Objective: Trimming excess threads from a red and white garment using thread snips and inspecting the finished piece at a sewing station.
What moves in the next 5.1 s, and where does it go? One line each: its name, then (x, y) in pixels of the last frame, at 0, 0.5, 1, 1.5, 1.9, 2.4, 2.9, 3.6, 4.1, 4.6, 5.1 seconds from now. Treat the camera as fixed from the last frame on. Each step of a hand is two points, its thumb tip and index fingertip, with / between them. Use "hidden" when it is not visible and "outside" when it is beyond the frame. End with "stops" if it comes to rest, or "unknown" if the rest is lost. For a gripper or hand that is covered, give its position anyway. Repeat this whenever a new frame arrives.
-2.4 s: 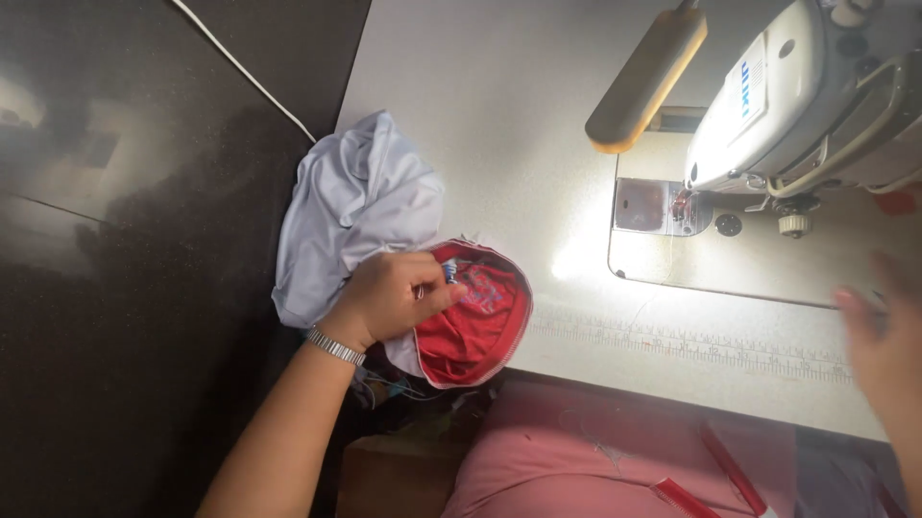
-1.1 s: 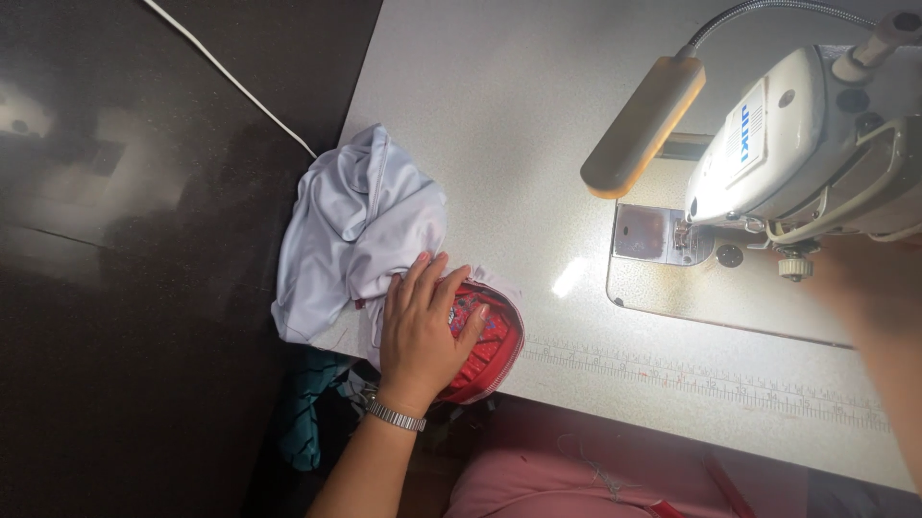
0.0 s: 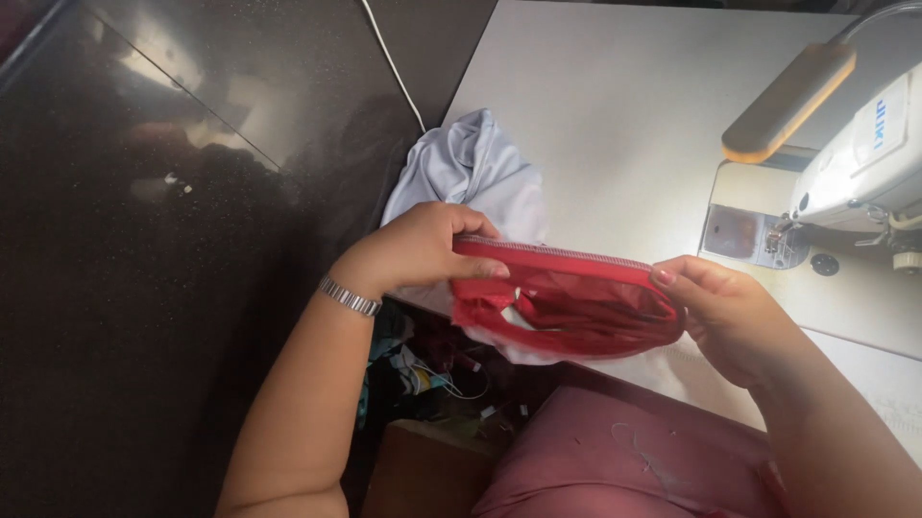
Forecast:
red and white garment: (497, 237) (508, 244) (533, 249) (544, 238) (545, 239) (547, 241) (550, 257) (551, 258) (553, 250) (556, 239) (553, 242)
left hand: (508, 269)/(501, 256) (637, 211)/(625, 217) (728, 322)/(707, 308) (730, 292)/(716, 260) (760, 298)/(756, 260) (709, 264)/(733, 221) (742, 324)/(757, 303) (738, 328)/(745, 307) (759, 291)/(769, 244) (760, 277)/(766, 243) (761, 284)/(747, 250)
right hand: (660, 272)/(646, 290) (650, 384)/(628, 385) (738, 313)/(737, 302) outside (771, 291)/(783, 276) (776, 326)/(765, 310) (769, 311)/(764, 301) (778, 338)/(765, 302) (793, 279)/(780, 262) (788, 270)/(777, 251) (785, 283)/(781, 254)

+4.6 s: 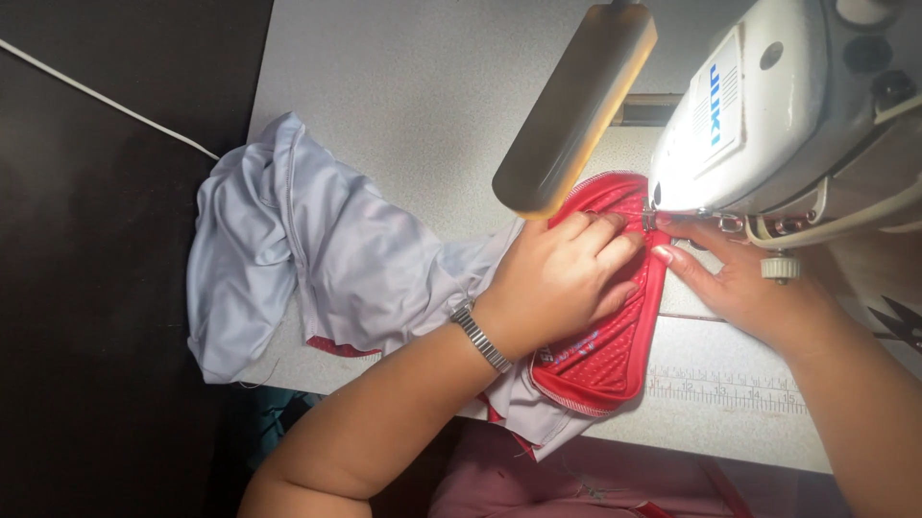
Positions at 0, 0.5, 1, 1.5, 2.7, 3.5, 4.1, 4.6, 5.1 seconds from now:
red and white garment: (403, 273) (402, 276) (402, 280) (404, 282) (412, 299) (410, 283) stops
left hand: (634, 283)/(633, 242) (635, 293)/(614, 253) (637, 295)/(619, 256) (637, 293)/(619, 255) (639, 431)/(622, 409) (642, 403)/(649, 315) (642, 390)/(642, 310) (642, 376)/(642, 291) (650, 419)/(635, 350)
right hand: (668, 253)/(657, 227) (668, 267)/(660, 230) (667, 269)/(660, 230) (673, 268)/(665, 231) (689, 272)/(662, 248) (667, 361)/(665, 349) (664, 348)/(660, 336) (659, 329)/(658, 323) (668, 310)/(657, 295)

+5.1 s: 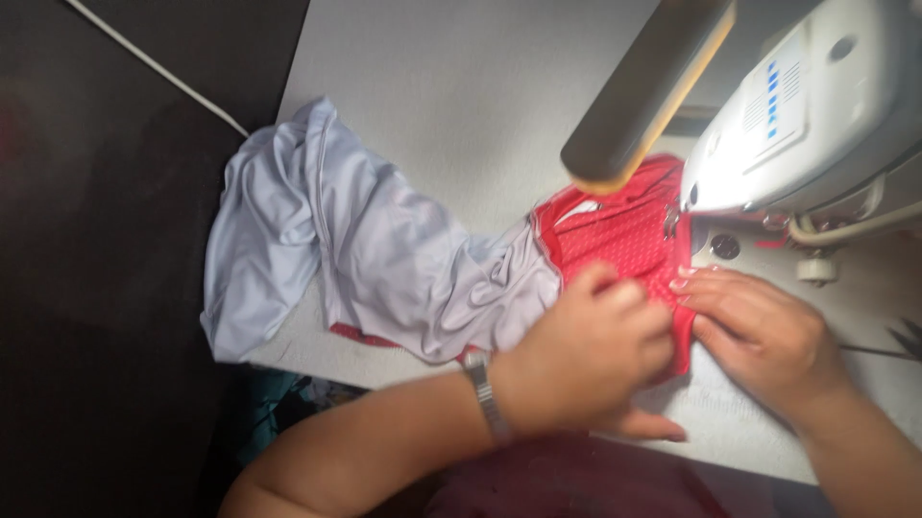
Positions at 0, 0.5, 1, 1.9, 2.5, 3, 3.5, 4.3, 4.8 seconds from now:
left hand: (671, 418)/(658, 348) (647, 314)/(689, 286) (642, 389)/(668, 330) (641, 362)/(657, 302) (687, 354)/(685, 344) (639, 332)/(653, 325) (636, 363)/(649, 315) (634, 348)/(659, 284) (689, 378)/(697, 354)
right hand: (690, 313)/(680, 297) (708, 360)/(706, 340) (694, 355)/(689, 347) (687, 328)/(678, 318) (688, 355)/(691, 326) (675, 361)/(675, 348) (676, 344)/(675, 337) (683, 313)/(676, 300) (702, 336)/(695, 313)

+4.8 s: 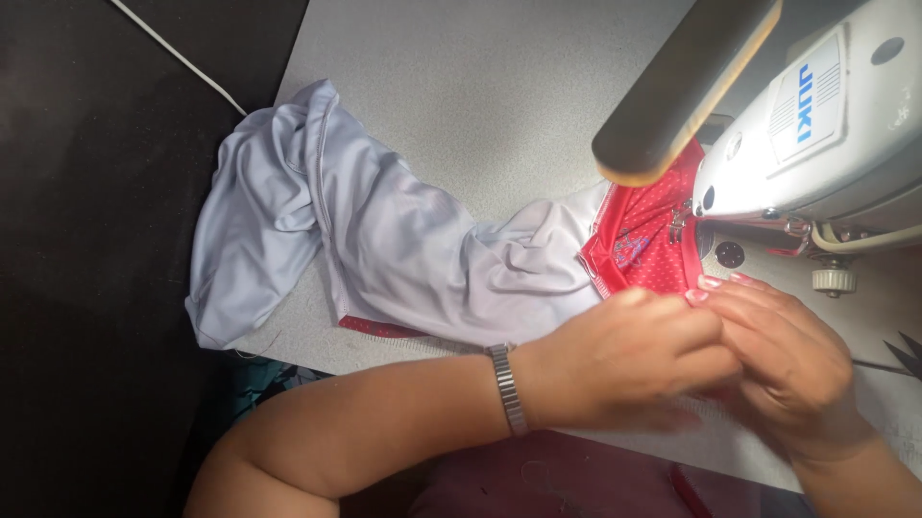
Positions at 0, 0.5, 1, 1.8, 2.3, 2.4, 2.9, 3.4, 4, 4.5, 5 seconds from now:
left hand: (699, 383)/(709, 359) (655, 333)/(669, 325) (650, 322)/(641, 331) (654, 338)/(658, 315) (653, 318)/(676, 300) (654, 324)/(663, 314) (651, 321)/(656, 319) (644, 311)/(654, 302) (702, 364)/(692, 369) (657, 313)/(682, 300) (655, 312)/(657, 313)
right hand: (715, 341)/(707, 317) (684, 368)/(684, 352) (684, 348)/(682, 338) (689, 313)/(682, 298) (702, 358)/(698, 344) (692, 358)/(690, 347) (687, 346)/(686, 341) (688, 324)/(685, 311) (704, 314)/(694, 298) (702, 351)/(703, 339) (693, 342)/(694, 335)

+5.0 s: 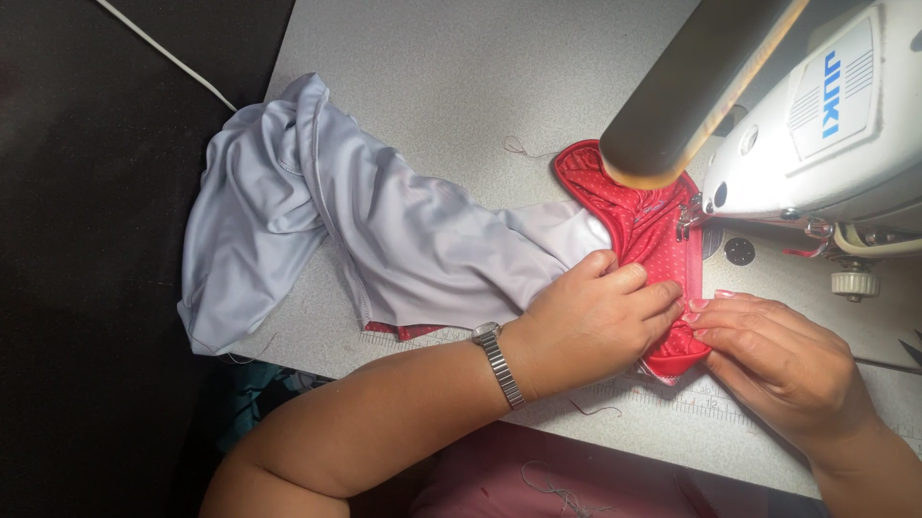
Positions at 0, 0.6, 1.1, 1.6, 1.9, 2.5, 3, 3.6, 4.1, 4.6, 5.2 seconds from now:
red and white garment: (439, 245) (434, 238) (425, 248) (446, 277) (447, 268) (438, 255) (434, 253) (436, 251) (444, 257) stops
left hand: (661, 315)/(663, 315) (657, 314)/(670, 300) (655, 258)/(639, 299) (751, 397)/(720, 452) (729, 409)/(740, 313) (678, 369)/(679, 267) (679, 364)/(672, 267) (683, 344)/(673, 246) (713, 352)/(694, 363) (704, 390)/(686, 275) (707, 382)/(676, 275)
right hand: (700, 346)/(702, 339) (703, 318)/(694, 309) (710, 269)/(695, 247) (719, 257)/(704, 250) (710, 265)/(695, 254) (707, 292)/(693, 279) (709, 287)/(694, 274) (709, 269)/(696, 258) (712, 279)/(697, 265) (708, 336)/(705, 327) (705, 320)/(699, 317)

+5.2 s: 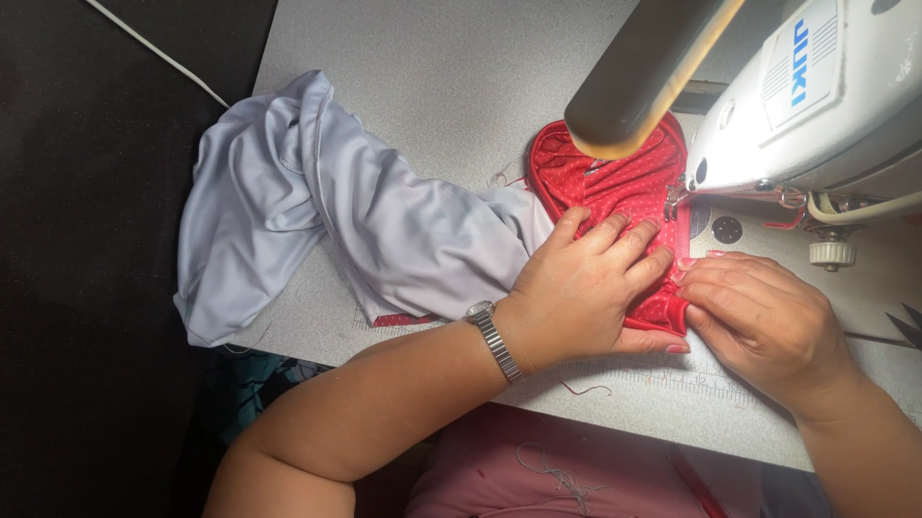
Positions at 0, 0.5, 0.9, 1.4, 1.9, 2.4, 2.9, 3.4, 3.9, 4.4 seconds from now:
left hand: (688, 355)/(659, 251) (666, 363)/(662, 276) (664, 297)/(693, 267) (651, 329)/(662, 282) (653, 327)/(659, 274) (652, 314)/(655, 267) (674, 341)/(670, 321) (646, 295)/(664, 280) (649, 319)/(642, 293) (648, 321)/(641, 282)
right hand: (688, 296)/(683, 293) (685, 286)/(679, 280) (697, 309)/(695, 298) (684, 309)/(682, 304) (685, 295)/(676, 288) (691, 283)/(678, 273) (688, 277)/(677, 269) (678, 321)/(678, 307) (681, 306)/(675, 299) (682, 289)/(672, 277)

